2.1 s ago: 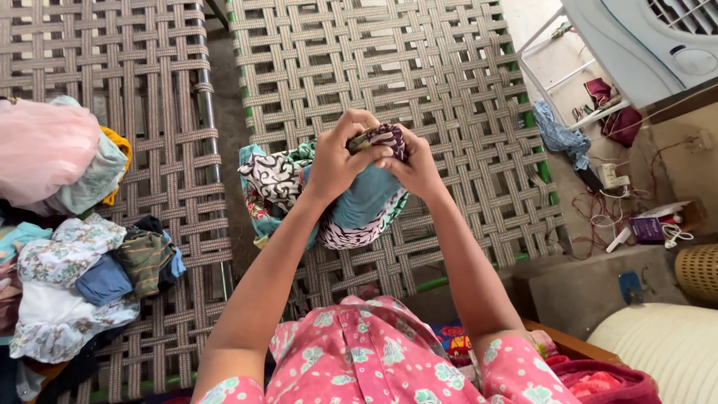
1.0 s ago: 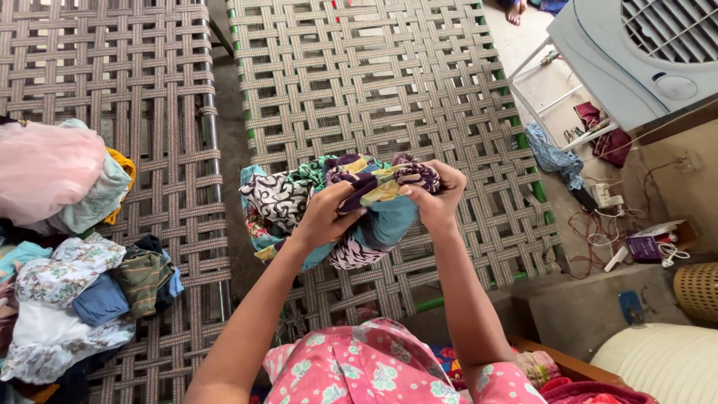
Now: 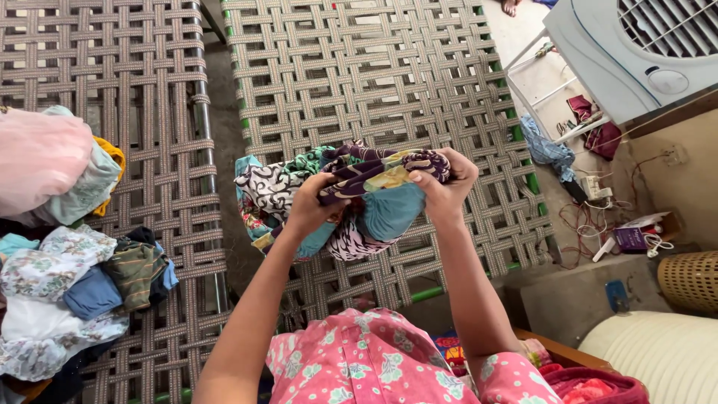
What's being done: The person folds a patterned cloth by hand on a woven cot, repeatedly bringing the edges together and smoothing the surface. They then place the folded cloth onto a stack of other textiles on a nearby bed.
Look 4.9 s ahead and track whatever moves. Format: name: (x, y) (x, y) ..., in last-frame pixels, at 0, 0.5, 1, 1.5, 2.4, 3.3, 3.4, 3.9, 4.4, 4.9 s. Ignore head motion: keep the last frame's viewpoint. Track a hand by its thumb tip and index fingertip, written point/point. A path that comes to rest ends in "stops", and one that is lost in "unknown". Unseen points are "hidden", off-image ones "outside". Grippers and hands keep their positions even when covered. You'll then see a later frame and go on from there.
green, white and blue patterned cloth with purple border: (350, 200) (346, 200) (346, 201) (346, 204) (366, 205) (383, 217) (384, 218) (383, 214) (382, 213) (387, 221)
left hand: (346, 201)/(335, 179) (332, 200)/(327, 182) (332, 200)/(322, 184) (332, 212)/(327, 196) (358, 241)/(358, 225) (399, 208)/(417, 191) (395, 212)/(410, 195) (374, 209)/(382, 199) (379, 216)/(398, 187) (370, 239)/(379, 221)
right hand: (412, 171)/(420, 163) (406, 175)/(417, 165) (408, 170)/(418, 163) (411, 174)/(421, 166) (495, 233)/(484, 207) (499, 274)/(481, 242) (504, 271)/(487, 240) (513, 259)/(496, 230) (520, 278)/(499, 246) (530, 272)/(513, 243)

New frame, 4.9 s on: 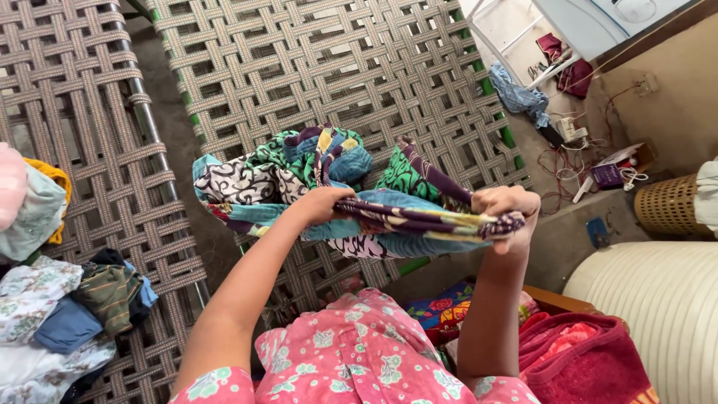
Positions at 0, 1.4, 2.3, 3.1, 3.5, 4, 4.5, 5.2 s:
green, white and blue patterned cloth with purple border: (361, 204) (355, 180) (330, 216) (335, 209) (342, 194) (359, 167) (350, 178) (344, 165)
left hand: (348, 221)/(356, 202) (323, 126)/(305, 119) (370, 214)/(370, 172) (339, 205)/(340, 175) (342, 141)/(322, 134) (353, 182)/(350, 152) (327, 187)/(325, 167) (325, 123)/(319, 91)
right hand: (505, 252)/(488, 223) (519, 133)/(515, 131) (368, 205)/(374, 181) (377, 207)/(384, 193) (402, 175)/(412, 165) (429, 148)/(435, 140) (414, 166)/(427, 156) (485, 109)/(498, 106)

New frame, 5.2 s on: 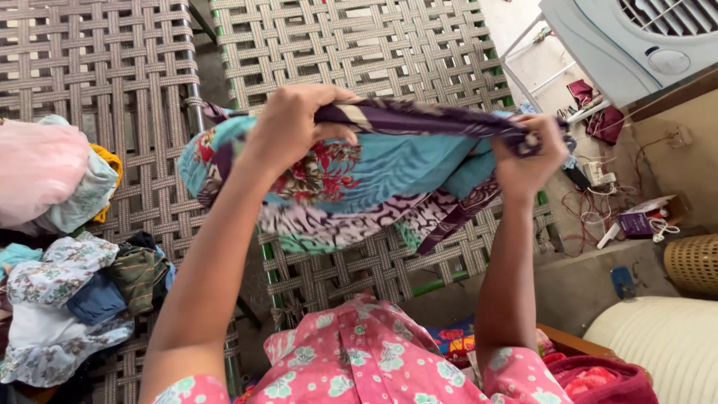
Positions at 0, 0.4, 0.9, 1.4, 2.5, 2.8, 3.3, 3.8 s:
green, white and blue patterned cloth with purple border: (370, 174) (375, 197) (359, 206) (348, 215) (341, 213) (335, 215) (350, 211) (338, 152)
left hand: (358, 132)/(355, 105) (356, 141)/(341, 128) (388, 160)/(381, 145) (377, 187)/(379, 162) (289, 228)/(295, 215) (288, 207)/(313, 172) (294, 172)/(304, 172) (262, 115)/(269, 100)
right hand: (503, 133)/(515, 130) (460, 166)/(476, 155) (386, 179)/(400, 134) (369, 200)/(377, 172) (383, 228)/(376, 205) (383, 244)/(367, 224) (407, 228)/(403, 202) (452, 138)/(456, 115)

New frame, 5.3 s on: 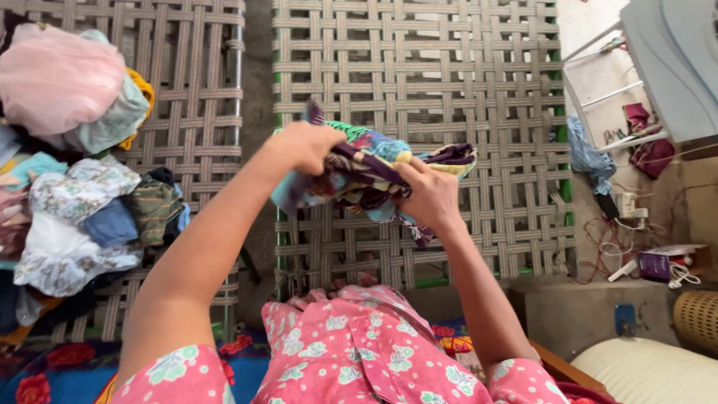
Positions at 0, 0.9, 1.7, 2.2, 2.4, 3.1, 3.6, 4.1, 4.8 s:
green, white and blue patterned cloth with purple border: (365, 180) (348, 166) (374, 165) (363, 181) (367, 179) (408, 154) (431, 167) (427, 171) (448, 107)
left hand: (313, 164)/(338, 143) (289, 23)/(302, 27) (386, 124)/(396, 127) (409, 115)/(444, 116) (407, 110)/(422, 92) (333, 172)/(326, 145) (343, 199)/(347, 164) (289, 106)/(288, 94) (331, 10)/(323, 10)
right hand: (394, 195)/(397, 167) (369, 229)/(351, 213) (440, 152)/(427, 134) (408, 163)/(408, 113) (396, 145)/(403, 125) (483, 115)/(497, 97) (521, 149)/(529, 131) (555, 156)/(563, 134) (653, 93)/(662, 92)

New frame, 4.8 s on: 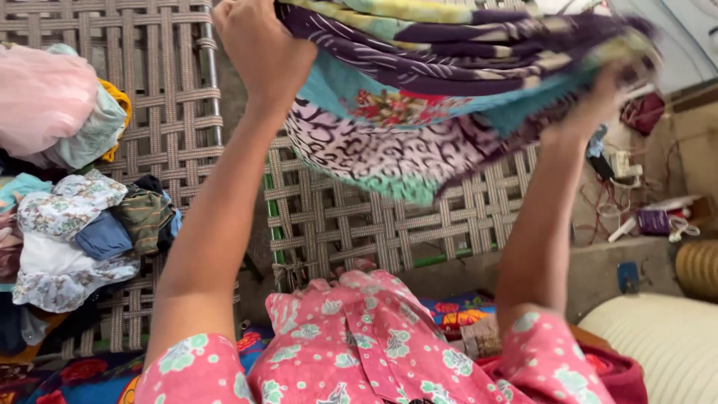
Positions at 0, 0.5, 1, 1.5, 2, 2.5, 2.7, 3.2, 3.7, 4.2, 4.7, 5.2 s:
green, white and blue patterned cloth with purple border: (421, 101) (418, 114) (389, 39) (354, 111) (351, 148) (356, 148) (354, 151) (353, 167) (348, 188) stops
left hand: (290, 16)/(281, 17) (283, 24)/(273, 13) outside (271, 166)/(279, 159) (282, 211)/(289, 201) (282, 202)/(288, 192) (289, 218)/(289, 207) (290, 241)/(291, 232) (337, 215)/(345, 209) (306, 225)/(313, 219) (334, 257)/(340, 248) (366, 244)/(360, 233)
right hand: (618, 67)/(628, 65) (613, 58)/(603, 44) outside (440, 181)/(448, 175) (428, 231)/(435, 212) (435, 215)/(447, 205) (433, 228)/(444, 213) (420, 256)/(425, 239) (402, 215)/(402, 210) (407, 246)/(406, 252) (406, 272)/(409, 275) (407, 227)/(410, 216)

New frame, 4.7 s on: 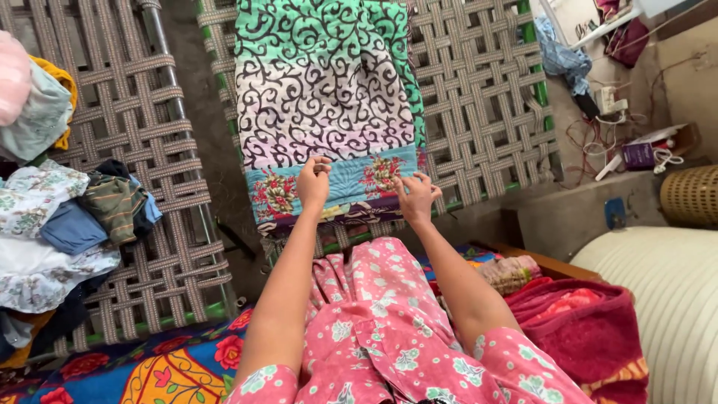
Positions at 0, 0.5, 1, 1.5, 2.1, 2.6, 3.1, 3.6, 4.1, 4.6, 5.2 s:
green, white and blue patterned cloth with purple border: (328, 110) (328, 110) (328, 110) (328, 110) (327, 120) (329, 119) (322, 128) stops
left hand: (323, 171)/(328, 162) (351, 160)/(344, 150) (376, 126)/(351, 100) (381, 113)/(355, 93) (335, 87)/(313, 78) (336, 87)/(313, 78) (338, 86)/(315, 79) (353, 128)/(345, 108) (332, 159)/(319, 143) (333, 182)/(325, 165) (328, 181)/(317, 166)
right hand: (395, 180)/(398, 182) (392, 139)/(394, 128) (393, 113)/(393, 100) (383, 79)/(382, 73) (355, 60)/(363, 74) (415, 51)/(414, 50) (417, 54)/(428, 40) (367, 118)/(371, 99) (364, 145)/(366, 125) (349, 176)/(347, 158) (407, 161)/(416, 144)

